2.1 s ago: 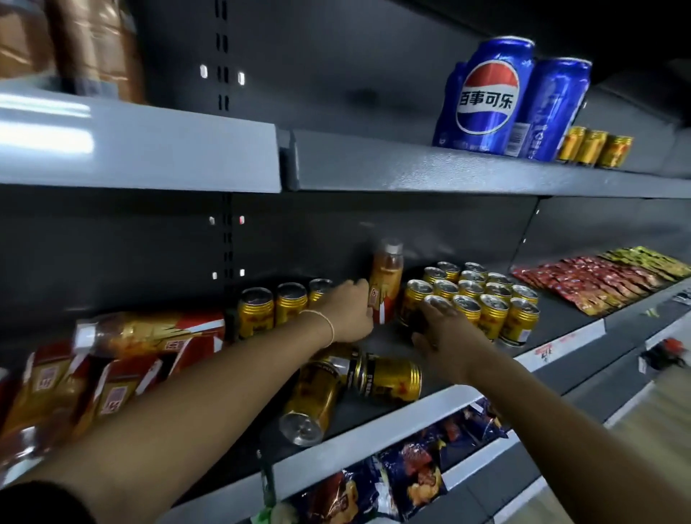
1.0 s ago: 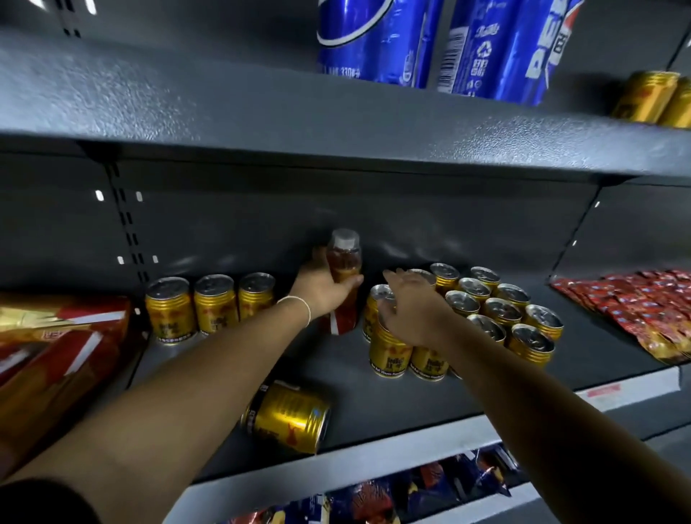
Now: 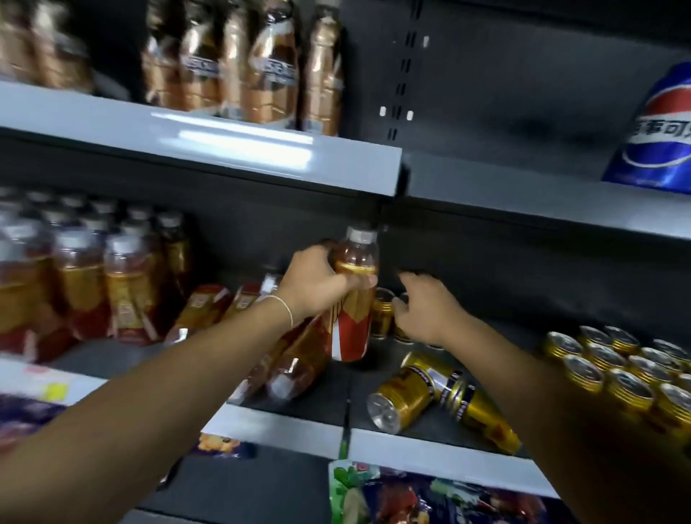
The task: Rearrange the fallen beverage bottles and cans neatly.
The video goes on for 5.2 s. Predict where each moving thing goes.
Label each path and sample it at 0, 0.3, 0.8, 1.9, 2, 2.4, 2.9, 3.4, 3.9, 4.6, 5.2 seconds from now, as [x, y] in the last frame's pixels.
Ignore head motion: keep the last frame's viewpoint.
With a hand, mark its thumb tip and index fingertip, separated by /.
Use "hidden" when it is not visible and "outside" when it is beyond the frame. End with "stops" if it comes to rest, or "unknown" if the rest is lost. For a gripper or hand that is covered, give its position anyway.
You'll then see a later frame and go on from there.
amber drink bottle with gold and red label: [353, 295] [259, 308] [124, 300] [79, 305] [80, 306] [77, 300] [71, 307] stops
amber drink bottle with gold and red label: [197, 314] [197, 314] [197, 314] [197, 314] [197, 314] [197, 314] [197, 314] [200, 316] [190, 294] [205, 273] [208, 267]
left hand: [377, 280]/[355, 265] [275, 290]/[260, 263] [139, 282]/[119, 260] [99, 299]/[51, 286] [99, 300]/[51, 285] [83, 302]/[40, 296] [160, 333]/[143, 336] [203, 352]/[173, 324] [184, 289]/[161, 299] [178, 284]/[178, 267] [188, 331]/[192, 305]
right hand: [392, 300]/[395, 278] [310, 298]/[313, 264] [217, 292]/[218, 260] [194, 310]/[193, 281] [193, 312]/[193, 283] [192, 319]/[194, 286] [210, 298]/[207, 266] [226, 305]/[216, 281] [217, 304]/[216, 274] [203, 293]/[212, 278] [199, 277]/[214, 274]

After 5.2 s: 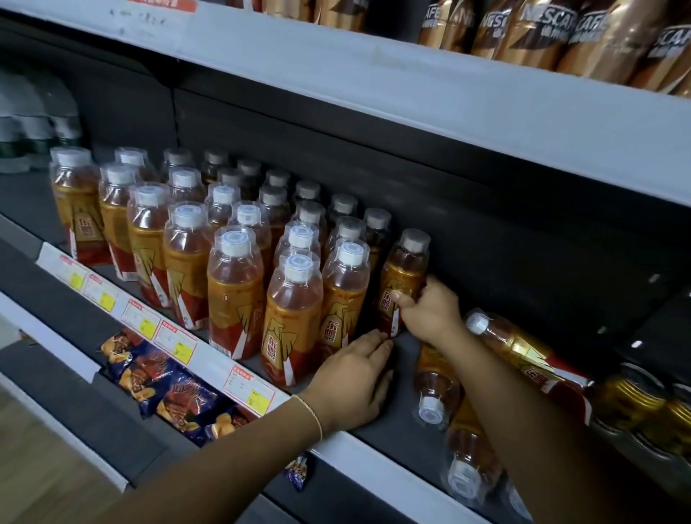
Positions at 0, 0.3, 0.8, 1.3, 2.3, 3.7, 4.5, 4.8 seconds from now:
amber drink bottle with gold and red label: [435, 384] [435, 384] [435, 384] [443, 362] [437, 351] [446, 307] [450, 300] [464, 295]
left hand: [392, 368]/[391, 330] [398, 371]/[396, 333] [394, 371]/[393, 347] [436, 375]/[423, 363] [448, 346]/[406, 318] [415, 371]/[410, 331] [415, 372]/[412, 340] [455, 364]/[460, 329]
right hand: [392, 292]/[405, 290] [391, 286]/[402, 289] [388, 290]/[400, 290] [443, 329]/[455, 305] [466, 358]/[468, 334] [420, 323]/[448, 305] [427, 314]/[448, 309] [498, 313]/[510, 307]

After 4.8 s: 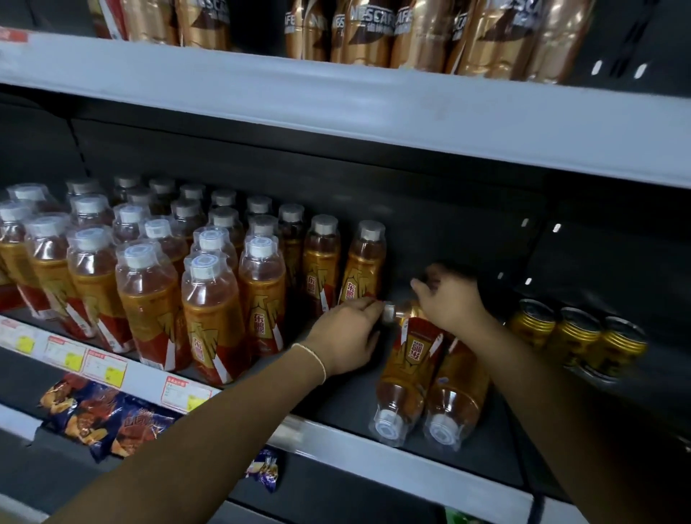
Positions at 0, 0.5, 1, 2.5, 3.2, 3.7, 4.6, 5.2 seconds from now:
amber drink bottle with gold and red label: [416, 312] [444, 315] [446, 314] [413, 270] [322, 300] [313, 297] [314, 288] [314, 288]
amber drink bottle with gold and red label: [406, 373] [406, 373] [406, 373] [406, 373] [406, 373] [406, 373] [409, 363] [413, 342]
left hand: [379, 330]/[381, 299] [410, 308]/[416, 307] [414, 310]/[410, 311] [434, 235]/[423, 207] [330, 267]/[329, 257] [323, 263]/[328, 230] [416, 402]/[397, 368] [417, 355]/[404, 321]
right hand: [412, 278]/[425, 271] [460, 322]/[456, 304] [471, 323]/[467, 313] [389, 288]/[405, 279] [316, 308]/[330, 290] [315, 298]/[323, 288] [443, 322]/[446, 305] [434, 319]/[415, 311]

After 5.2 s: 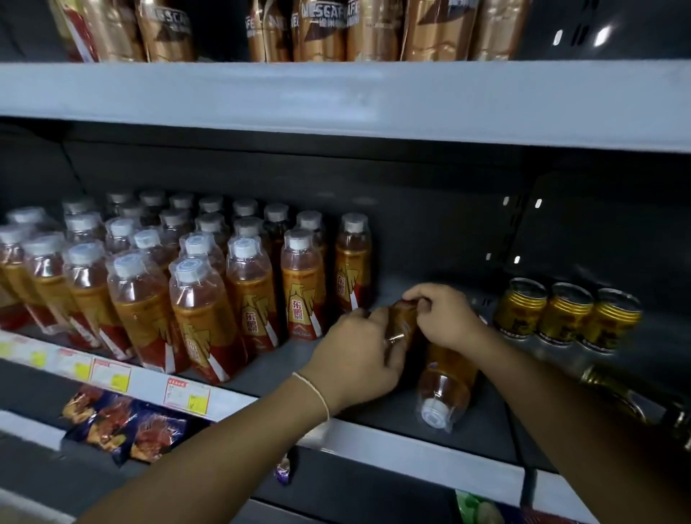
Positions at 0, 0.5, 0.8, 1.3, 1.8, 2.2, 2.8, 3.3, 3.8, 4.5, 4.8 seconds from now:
amber drink bottle with gold and red label: [399, 327] [411, 291] [410, 280] [391, 266] [386, 264] stops
amber drink bottle with gold and red label: [447, 380] [447, 380] [447, 380] [447, 380] [447, 380] [447, 380] [465, 353] [464, 310] [457, 297] [449, 279] [454, 281]
left hand: [401, 338]/[388, 307] [427, 270]/[397, 258] [380, 285]/[380, 258] [361, 328]/[373, 303] [358, 340]/[370, 315] [446, 349]/[454, 321] [470, 402]/[463, 334] [485, 281]/[456, 266] [419, 290]/[432, 293] [419, 324]/[419, 292] [418, 326]/[420, 294]
right hand: [423, 303]/[404, 298] [396, 320]/[410, 285] [400, 299]/[424, 281] [385, 283]/[394, 279] [394, 280]/[407, 271] [463, 294]/[450, 285] [482, 339]/[457, 310] [442, 343]/[457, 300] [424, 333]/[457, 309] [436, 328]/[468, 298] [446, 325]/[468, 301]

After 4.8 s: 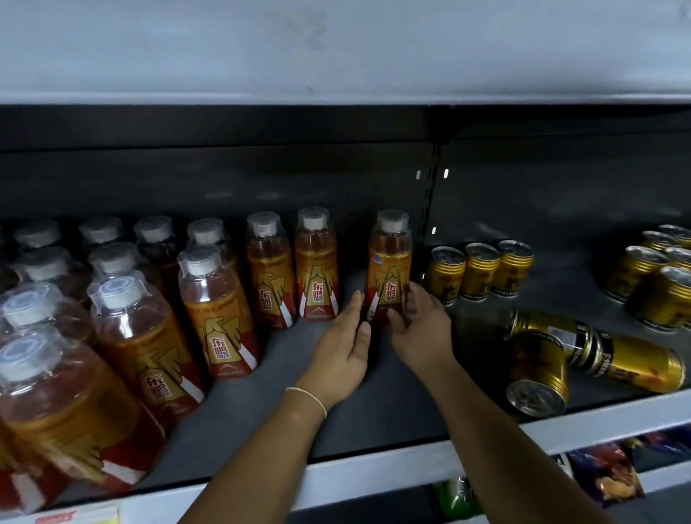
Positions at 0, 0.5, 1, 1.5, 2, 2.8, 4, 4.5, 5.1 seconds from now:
amber drink bottle with gold and red label: [271, 270] [271, 270] [271, 270] [271, 270] [271, 270] [271, 270] [271, 270] [271, 270] [293, 292]
amber drink bottle with gold and red label: [316, 265] [316, 265] [316, 265] [323, 261] [328, 272] [392, 286] [396, 285] [396, 269] [396, 269]
amber drink bottle with gold and red label: [388, 267] [382, 257] [382, 257] [379, 230] stops
left hand: [365, 324]/[358, 289] [332, 323]/[326, 295] [316, 319]/[295, 286] [307, 317]/[293, 280] [309, 303]/[300, 284] [362, 332]/[364, 300] [349, 323]/[343, 301] [280, 374]/[273, 334] [273, 375]/[265, 326]
right hand: [388, 313]/[402, 283] [373, 298]/[396, 278] [374, 295]/[406, 265] [320, 306]/[333, 289] [327, 318]/[340, 302] [386, 334]/[406, 294] [388, 327]/[418, 282] [292, 319]/[309, 289] [289, 331]/[302, 302]

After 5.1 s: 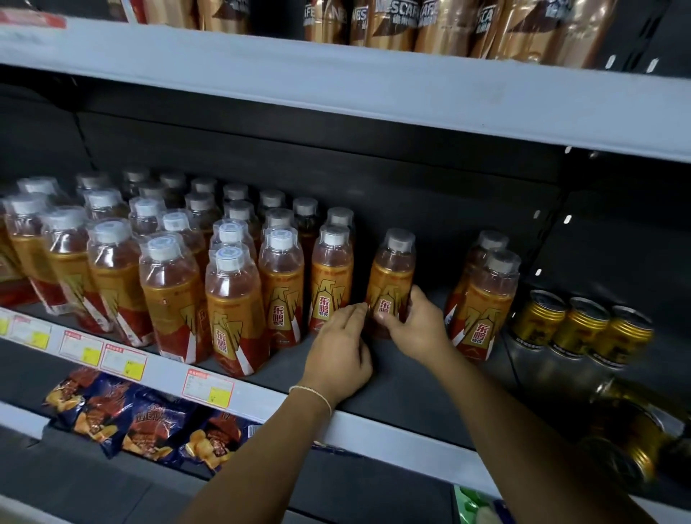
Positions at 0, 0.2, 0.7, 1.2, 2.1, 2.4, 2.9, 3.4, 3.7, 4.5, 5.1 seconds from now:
amber drink bottle with gold and red label: [390, 283] [413, 308] [474, 343] [496, 344] [493, 339] [498, 326] stops
amber drink bottle with gold and red label: [330, 279] [330, 279] [330, 279] [330, 279] [330, 279] [330, 279] [330, 279] [336, 282] [355, 304] [477, 373] [497, 378]
left hand: [356, 341]/[361, 302] [360, 335]/[364, 303] [442, 353]/[441, 366] [456, 361]/[465, 356] [450, 359]/[442, 336] [421, 364]/[425, 332] [307, 354]/[315, 314] [309, 350]/[313, 306] [313, 346]/[316, 310] [434, 384]/[433, 412] [475, 400]/[463, 370]
right hand: [377, 315]/[393, 296] [399, 343]/[415, 316] [451, 377]/[470, 340] [475, 378]/[495, 344] [470, 384]/[516, 337] [500, 386]/[532, 353] [348, 326]/[375, 292] [322, 318]/[334, 298] [337, 344]/[356, 311] [457, 426]/[474, 381] [482, 425]/[501, 377]

